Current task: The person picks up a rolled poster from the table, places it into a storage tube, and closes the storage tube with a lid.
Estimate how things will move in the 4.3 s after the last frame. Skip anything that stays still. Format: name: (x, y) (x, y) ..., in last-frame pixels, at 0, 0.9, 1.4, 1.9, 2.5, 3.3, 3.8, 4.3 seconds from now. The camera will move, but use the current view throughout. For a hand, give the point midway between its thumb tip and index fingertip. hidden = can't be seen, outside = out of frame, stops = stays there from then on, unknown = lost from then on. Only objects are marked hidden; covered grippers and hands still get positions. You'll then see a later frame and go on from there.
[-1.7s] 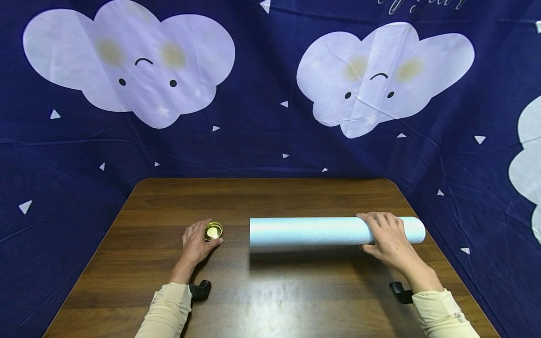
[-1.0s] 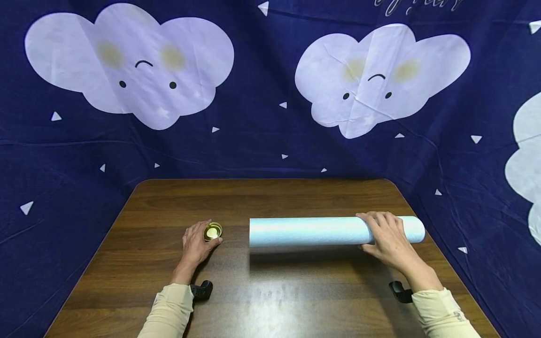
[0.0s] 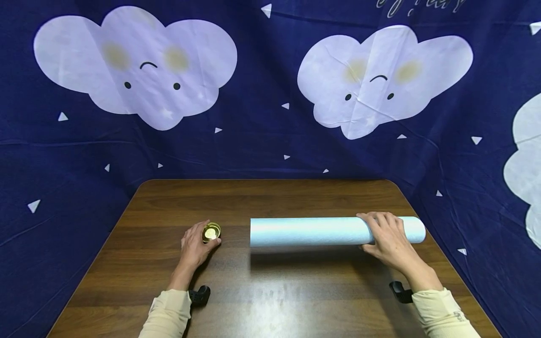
round gold metal lid: (211, 232) (212, 229) (217, 230) (224, 228) (233, 230) (243, 228) (246, 227) (247, 227)
left hand: (214, 231) (215, 228) (220, 228) (228, 228) (235, 228) (242, 228) (245, 227) (247, 225)

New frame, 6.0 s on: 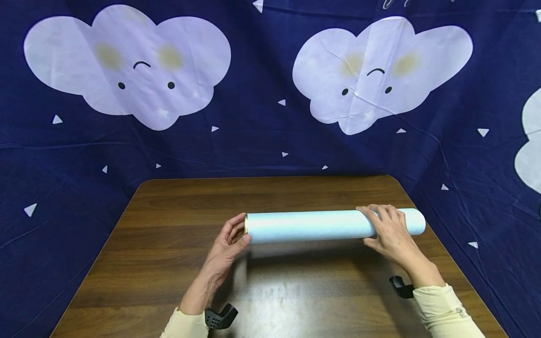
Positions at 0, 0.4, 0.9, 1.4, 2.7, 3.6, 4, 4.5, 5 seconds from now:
light blue storage tube: (336, 224) (335, 225) (335, 226) (336, 226) (332, 224) (319, 224) (311, 226) (304, 231) (298, 236)
left hand: (248, 226) (246, 230) (244, 231) (246, 232) (241, 227) (244, 227) (245, 229) (242, 235) (239, 239)

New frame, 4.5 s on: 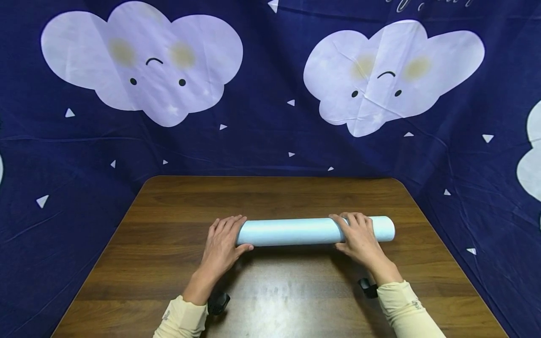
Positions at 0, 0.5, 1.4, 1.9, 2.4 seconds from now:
light blue storage tube: (311, 231) (305, 235) (301, 240) stops
left hand: (250, 233) (246, 237) (242, 240) stops
right hand: (333, 231) (327, 236) (321, 240) stops

